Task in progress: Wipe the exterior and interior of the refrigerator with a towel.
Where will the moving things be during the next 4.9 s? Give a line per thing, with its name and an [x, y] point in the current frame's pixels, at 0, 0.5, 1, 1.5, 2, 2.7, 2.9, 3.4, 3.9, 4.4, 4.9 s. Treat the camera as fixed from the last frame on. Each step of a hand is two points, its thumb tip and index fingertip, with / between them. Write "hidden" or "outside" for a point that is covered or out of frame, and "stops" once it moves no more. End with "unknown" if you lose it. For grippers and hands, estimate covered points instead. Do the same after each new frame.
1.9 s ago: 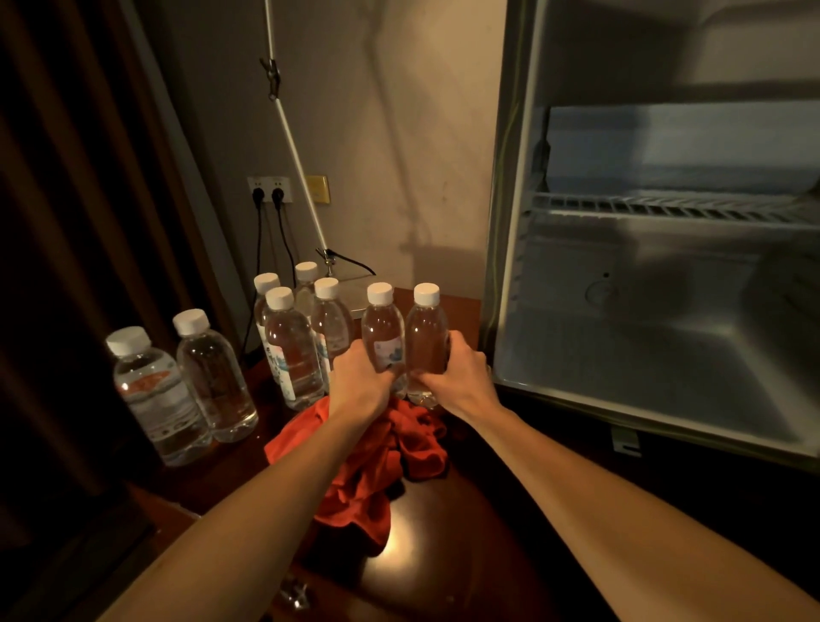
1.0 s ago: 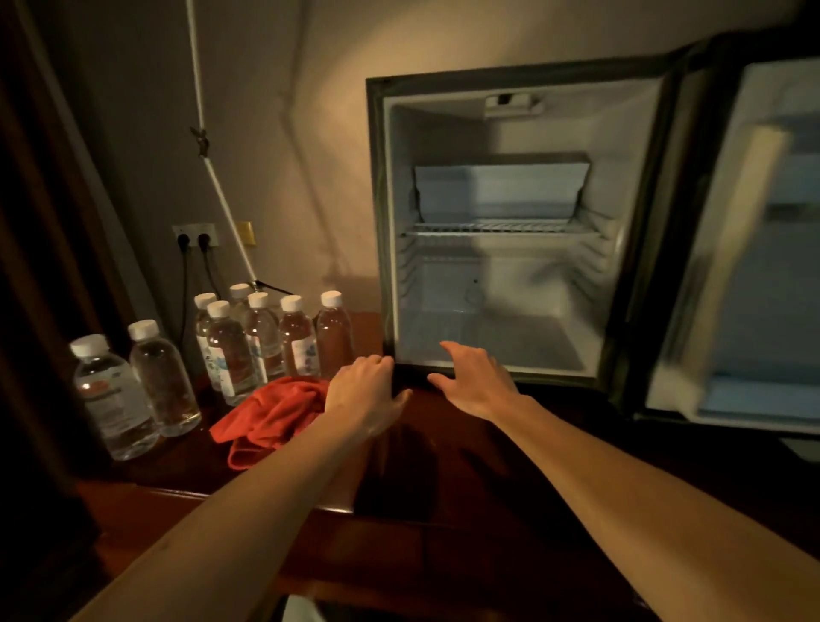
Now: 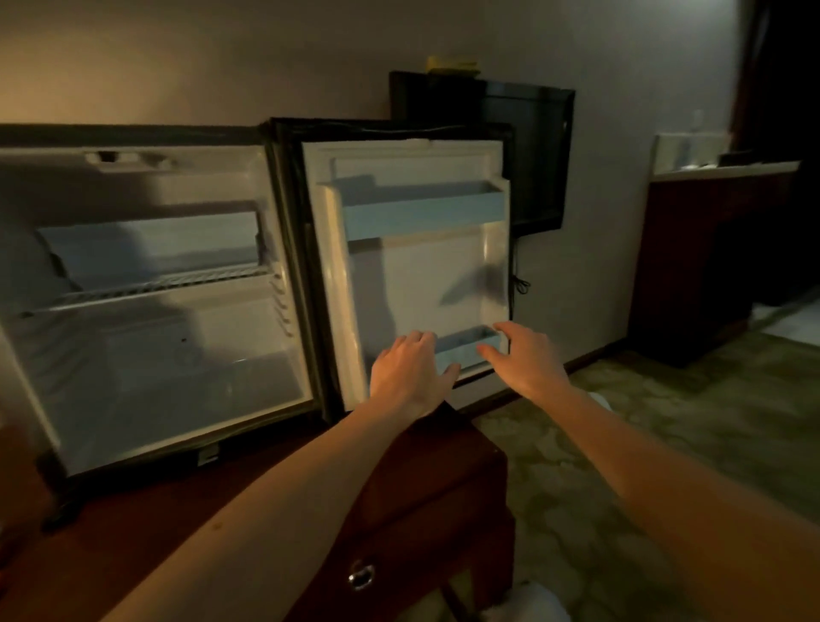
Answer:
red towel: outside outside outside outside outside outside outside outside outside outside [31, 566]
mini refrigerator door: [407, 267] [407, 267] [409, 260] [434, 262] [432, 302] [185, 378] [130, 348] [152, 300] [171, 289] stops
left hand: [458, 358]/[434, 336] [503, 335]/[488, 321] [500, 334]/[485, 323] [536, 356]/[503, 360] [528, 421]/[475, 427] [148, 569]/[115, 544] outside outside outside outside outside
right hand: [480, 343]/[493, 325] [509, 323]/[532, 306] [495, 305]/[499, 297] [554, 308]/[542, 314] [591, 328]/[567, 381] [260, 557]/[271, 528] [139, 594]/[165, 543] [31, 561]/[35, 501] [4, 559]/[21, 496] outside [120, 489]/[85, 475]

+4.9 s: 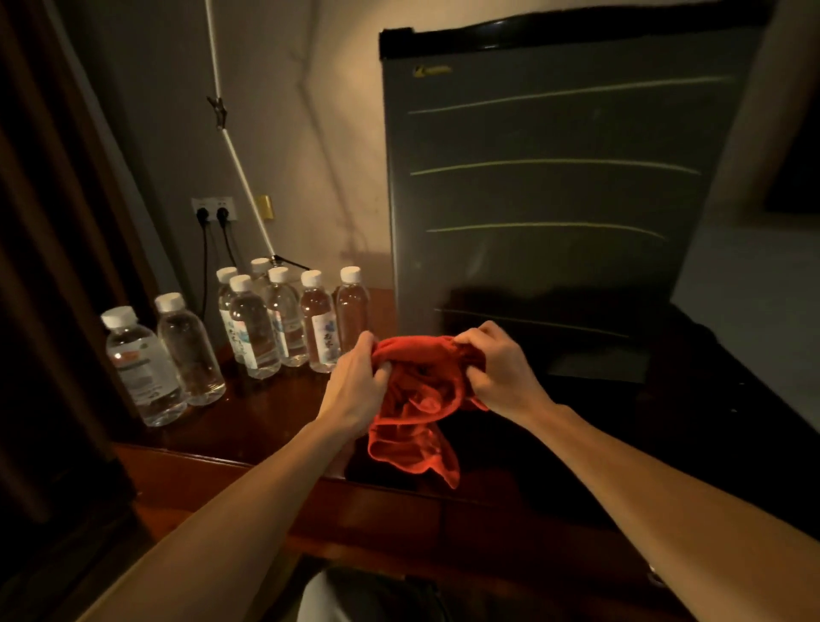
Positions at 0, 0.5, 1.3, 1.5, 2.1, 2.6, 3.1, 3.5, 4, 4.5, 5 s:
red towel: [420, 398] [462, 426] [461, 337] [478, 346] [627, 365] [507, 345] [517, 331] [599, 290] [468, 279] [576, 273] [512, 248]
left hand: [385, 361]/[379, 360] [471, 377]/[473, 357] [406, 353]/[399, 338] [417, 359]/[415, 340] [490, 367]/[488, 337] [434, 367]/[430, 337] [444, 358]/[440, 327] [483, 339]/[479, 293] [423, 339]/[421, 311] [471, 324]/[475, 274] [431, 304]/[427, 248]
right hand: [474, 371]/[452, 347] [485, 426]/[489, 382] [443, 331]/[439, 299] [467, 410]/[446, 343] [617, 448]/[609, 356] [482, 337]/[471, 315] [509, 380]/[498, 325] [589, 288]/[604, 238] [429, 271]/[413, 255] [555, 282]/[562, 251] [470, 228]/[466, 182]

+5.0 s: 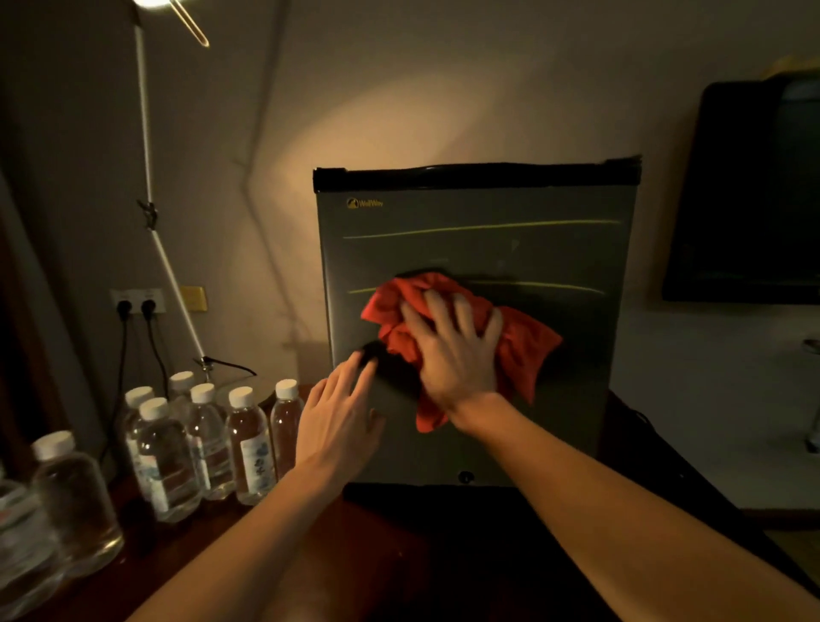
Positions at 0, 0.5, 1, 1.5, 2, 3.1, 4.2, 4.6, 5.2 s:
red towel: [455, 339] [421, 321] [574, 324] [496, 321] [393, 280] [477, 265] [540, 322] [539, 242] [544, 156]
left hand: [375, 424]/[369, 364] [376, 411]/[373, 353] [433, 400]/[431, 338] [423, 387]/[415, 328] [354, 358]/[339, 305] [422, 376]/[408, 317] [446, 366]/[439, 322] [485, 280]/[468, 248] [462, 169]/[453, 155]
right hand: [410, 346]/[405, 301] [394, 328]/[379, 296] [554, 342]/[557, 284] [467, 338]/[455, 299] [358, 277]/[338, 247] [461, 260]/[435, 218] [504, 319]/[511, 280] [520, 256]/[527, 193] [538, 150]/[516, 108]

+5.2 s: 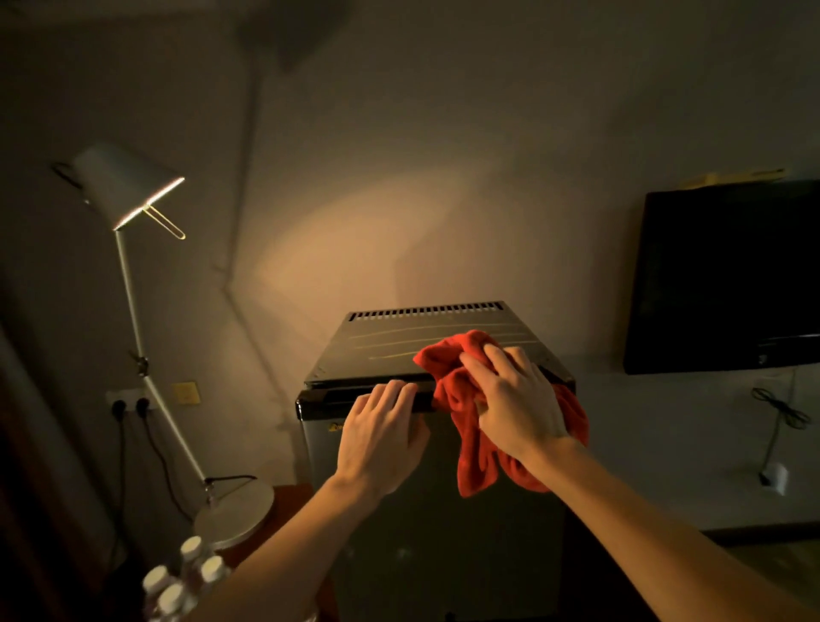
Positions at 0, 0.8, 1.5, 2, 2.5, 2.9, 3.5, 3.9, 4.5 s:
red towel: [489, 404] [430, 363] [444, 349] [429, 349] [410, 344] [361, 347] [467, 331] [432, 337] [488, 334]
left hand: [422, 426]/[414, 396] [387, 348]/[380, 337] [385, 347]/[373, 343] [388, 339]/[382, 335] [345, 343]/[337, 337] [335, 343]/[326, 343] [381, 334]/[374, 324] [404, 330]/[399, 325] [459, 331]/[452, 326]
right hand: [485, 396]/[465, 353] [428, 345]/[425, 338] [422, 343]/[414, 329] [415, 350]/[433, 333] [399, 337]/[390, 321] [353, 341]/[351, 334] [464, 323]/[459, 320] [434, 331]/[430, 323] [493, 323]/[489, 315]

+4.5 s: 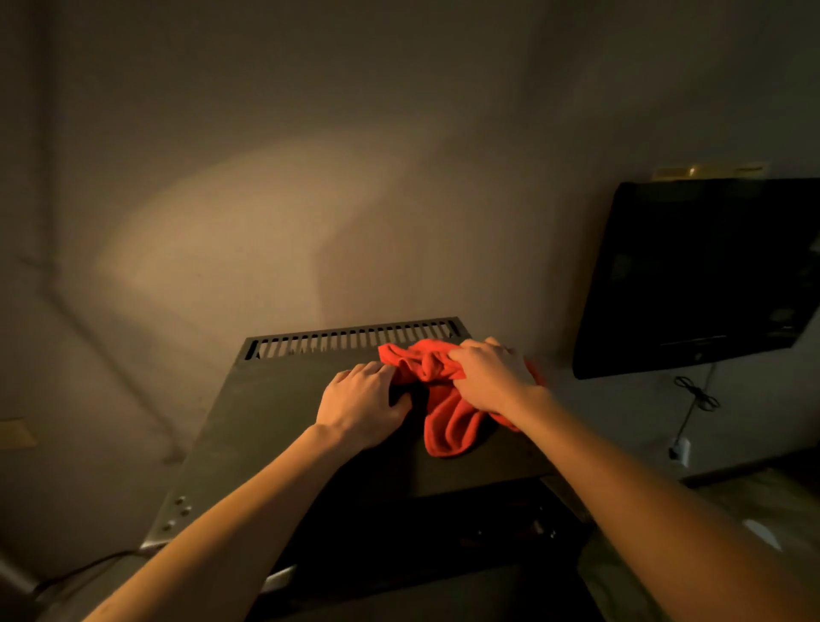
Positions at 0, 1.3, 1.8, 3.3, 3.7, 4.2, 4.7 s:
red towel: [448, 391] [480, 407] [542, 432] [541, 404] [562, 410] [534, 456] [497, 431]
left hand: [411, 395]/[398, 378] [468, 394]/[446, 396] [544, 403]/[512, 417] [556, 397]/[524, 407] [601, 458]/[564, 457] [589, 518]/[555, 509] [565, 515]/[540, 518]
right hand: [456, 378]/[449, 360] [486, 390]/[467, 373] [535, 401]/[526, 386] [538, 390]/[513, 376] [571, 402]/[546, 391] [545, 488]/[537, 458] [500, 447]/[502, 437]

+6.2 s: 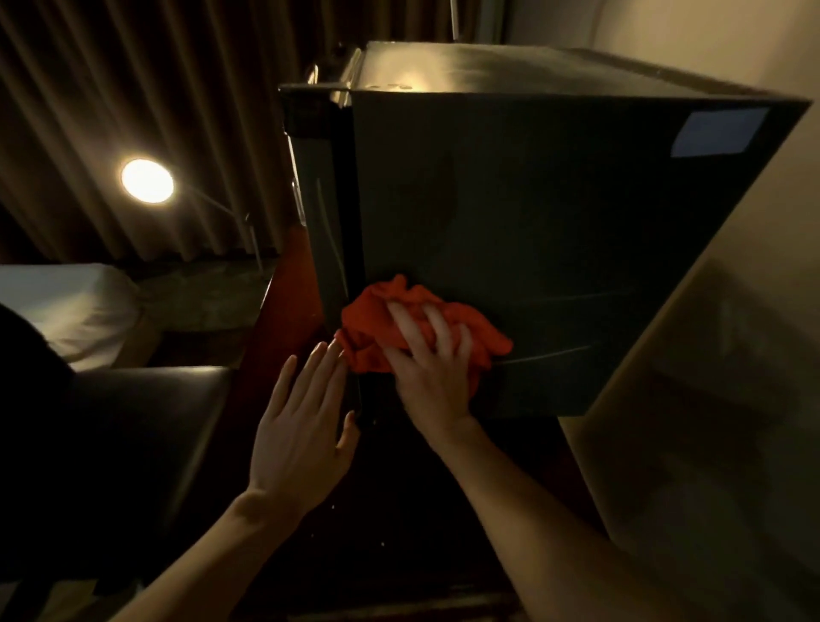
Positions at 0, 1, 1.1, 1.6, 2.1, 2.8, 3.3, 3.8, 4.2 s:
red towel: [416, 333] [428, 377] [424, 388] [517, 389] [425, 356] [356, 340] [374, 436] [314, 290] [236, 157]
left hand: [351, 415]/[338, 352] [372, 428]/[360, 379] [374, 426]/[361, 378] [380, 445]/[363, 396] [329, 411]/[309, 354] [272, 369]/[239, 302] [303, 409]/[275, 353] [275, 347]/[248, 271] [182, 184]/[174, 123]
right hand: [392, 356]/[377, 333] [396, 409]/[399, 368] [395, 426]/[381, 389] [489, 414]/[519, 372] [409, 382]/[430, 327] [340, 384]/[309, 323] [364, 452]/[341, 432] [331, 344]/[317, 276] [229, 182]/[250, 103]

